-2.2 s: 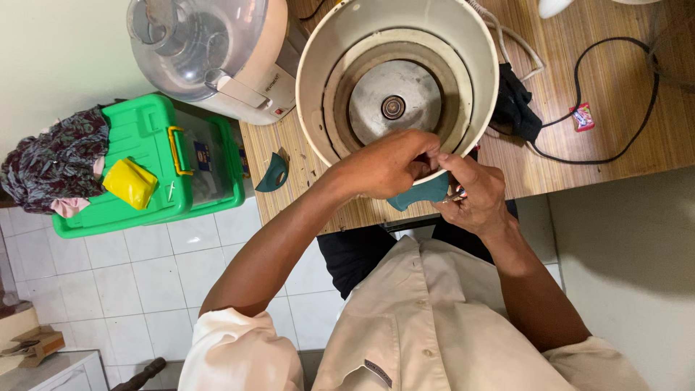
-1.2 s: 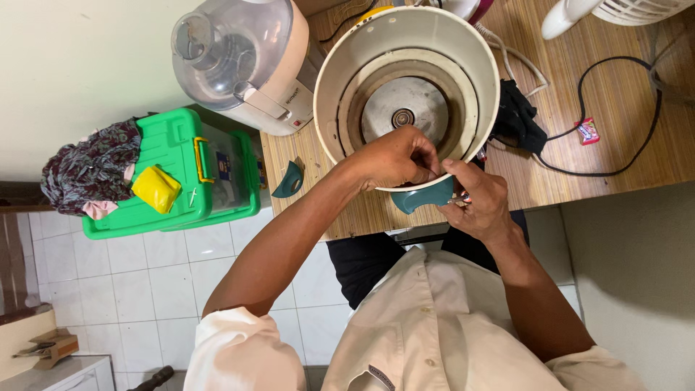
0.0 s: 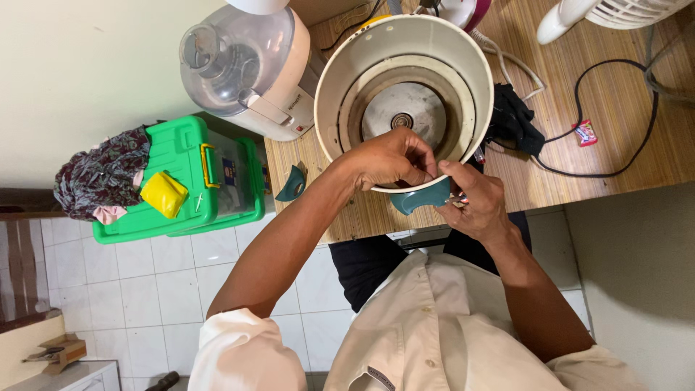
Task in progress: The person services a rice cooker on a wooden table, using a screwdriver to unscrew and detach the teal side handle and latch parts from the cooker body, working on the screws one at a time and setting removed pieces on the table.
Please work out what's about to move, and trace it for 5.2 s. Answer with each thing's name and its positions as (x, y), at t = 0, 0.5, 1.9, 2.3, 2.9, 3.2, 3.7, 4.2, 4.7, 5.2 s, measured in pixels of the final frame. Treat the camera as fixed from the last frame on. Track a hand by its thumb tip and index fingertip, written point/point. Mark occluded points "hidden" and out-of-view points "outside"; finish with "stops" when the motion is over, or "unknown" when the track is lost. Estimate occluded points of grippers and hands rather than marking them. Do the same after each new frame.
left hand: (425, 187)/(432, 179) (425, 187)/(434, 181) (433, 183)/(437, 180) (436, 181)/(438, 174) (433, 179)/(434, 165) (432, 178)/(436, 160) stops
right hand: (432, 193)/(445, 162) (432, 193)/(447, 163) (435, 191)/(453, 160) (437, 190)/(452, 159) (436, 188)/(452, 157) stops

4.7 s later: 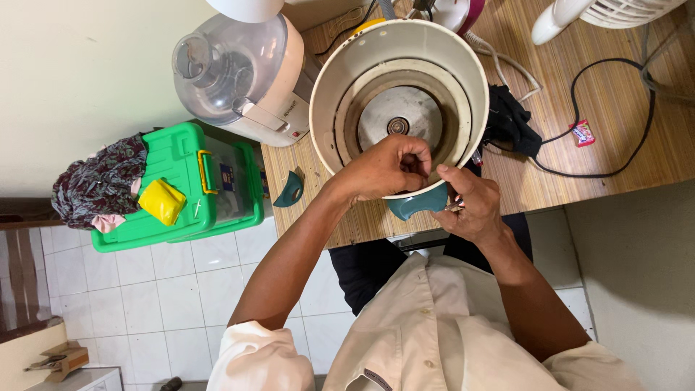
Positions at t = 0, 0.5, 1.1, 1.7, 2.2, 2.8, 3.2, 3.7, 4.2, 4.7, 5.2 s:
left hand: (423, 186)/(424, 178) (424, 186)/(422, 177) (425, 183)/(421, 174) (425, 182)/(423, 171) (424, 183)/(425, 170) (420, 182)/(422, 173) (419, 182)/(421, 170) (421, 184)/(422, 171) (419, 187)/(427, 164) (419, 187)/(426, 168) (420, 185)/(433, 159)

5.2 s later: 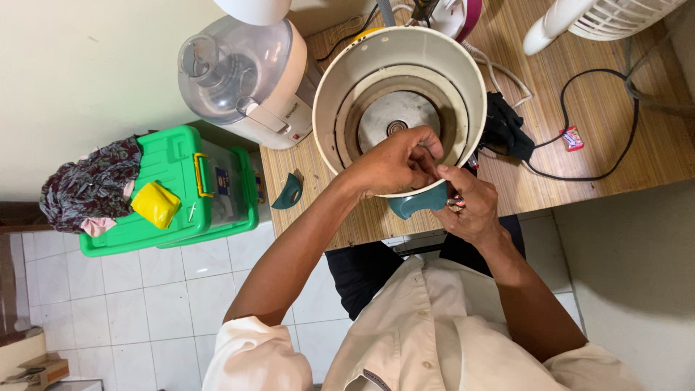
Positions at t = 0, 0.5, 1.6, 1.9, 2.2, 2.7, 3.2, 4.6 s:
cream rice cooker body with teal handle: (400, 114) (398, 114) (397, 117) (396, 118) (396, 126) (396, 139) (398, 146) (393, 130)
black and orange screwdriver: (455, 202) (452, 201) (453, 203) (453, 205) (453, 213) (457, 222) (496, 241) (492, 203)
left hand: (427, 185)/(439, 160) (426, 184)/(435, 158) (423, 192)/(430, 180) (427, 192)/(432, 181) (428, 197)/(437, 183) (442, 196)/(438, 182) (420, 227)/(441, 194) (395, 127)/(383, 123)
right hand: (428, 195)/(443, 166) (425, 193)/(440, 164) (427, 197)/(440, 170) (427, 196)/(439, 169) (427, 201)/(440, 174) (426, 211)/(443, 182) (495, 205)/(504, 191) (495, 220)/(505, 203)

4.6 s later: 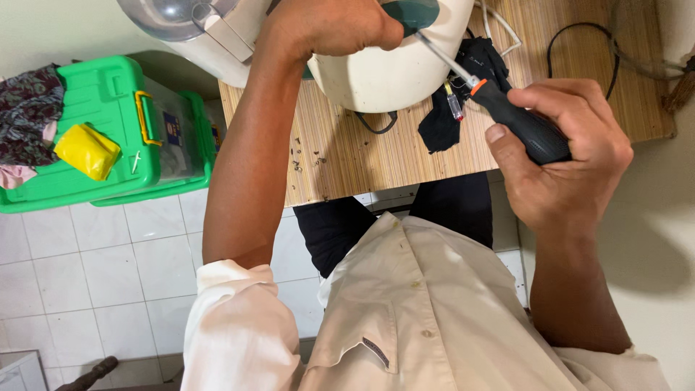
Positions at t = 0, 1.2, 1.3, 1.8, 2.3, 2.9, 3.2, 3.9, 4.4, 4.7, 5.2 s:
cream rice cooker body with teal handle: (389, 43) (381, 55) (383, 59) (382, 82) (383, 72) (383, 70) (384, 69) (383, 68) (383, 68) (384, 78) (395, 81)
black and orange screwdriver: (502, 109) (485, 173) (492, 183) (477, 212) (472, 206) (467, 211) (465, 206) (472, 209) (470, 207) (465, 216) (370, 191)
left hand: (392, 38)/(377, 36) (430, 101)/(446, 51) (430, 117)/(448, 66) (436, 172)/(440, 133) (424, 133)/(425, 134) (427, 134)/(429, 134) (424, 134)/(427, 135) (425, 138)/(429, 137) (425, 136)/(428, 136) (421, 118)/(423, 117) (299, 154)/(299, 150)
right hand: (501, 130)/(517, 106) (485, 187)/(502, 173) (491, 197)/(504, 182) (470, 225)/(492, 212) (469, 220)/(481, 211) (470, 212)/(467, 211) (464, 216)/(473, 210) (472, 209)/(472, 203) (471, 211)/(473, 203) (467, 228)/(473, 216) (362, 206)/(372, 198)

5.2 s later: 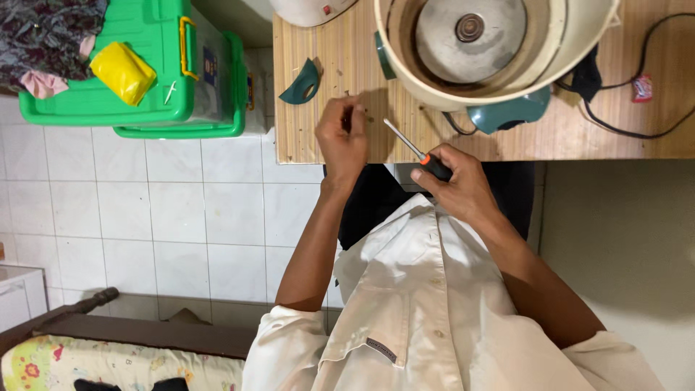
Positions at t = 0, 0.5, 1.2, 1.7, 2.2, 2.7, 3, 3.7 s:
black and orange screwdriver: (428, 161) (424, 153) (419, 150) (420, 149) (432, 151) (440, 153) (429, 146) (466, 174)
left hand: (361, 102)/(362, 98) (360, 119)/(363, 108) (349, 123)/(348, 117) (364, 118)/(363, 101) (366, 116)/(368, 108) (352, 111)/(353, 98) (362, 117)/(364, 103) (440, 154)/(443, 162)
right hand: (415, 175)/(427, 169) (411, 166)/(421, 163) (408, 163)/(420, 164) (408, 161)/(418, 158) (419, 162)/(429, 160) (427, 165)/(439, 163) (417, 159)/(431, 156) (448, 168)/(459, 156)

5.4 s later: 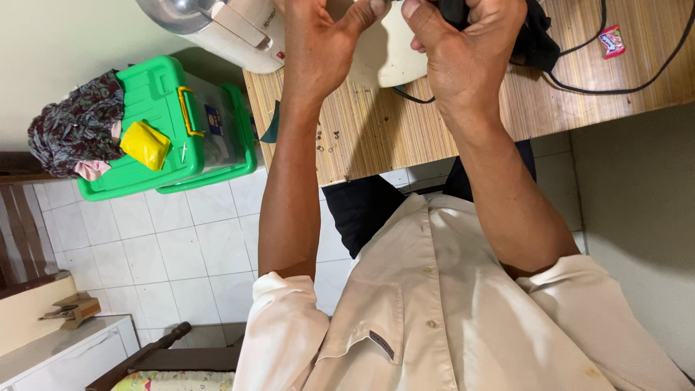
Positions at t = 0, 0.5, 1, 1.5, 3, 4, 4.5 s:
cream rice cooker body with teal handle: (389, 38) (387, 37) (389, 34) (389, 23) (409, 18) (416, 25) (416, 27)
black and orange screwdriver: (454, 11) (453, 5) (449, 13) (457, 17) (513, 92) (509, 105) (451, 131)
right hand: outside/(415, 9) outside/(419, 8) (411, 1)/(419, 9) (415, 10)/(426, 28) (460, 100)/(496, 70) (456, 99)/(522, 39) (438, 102)/(439, 76)

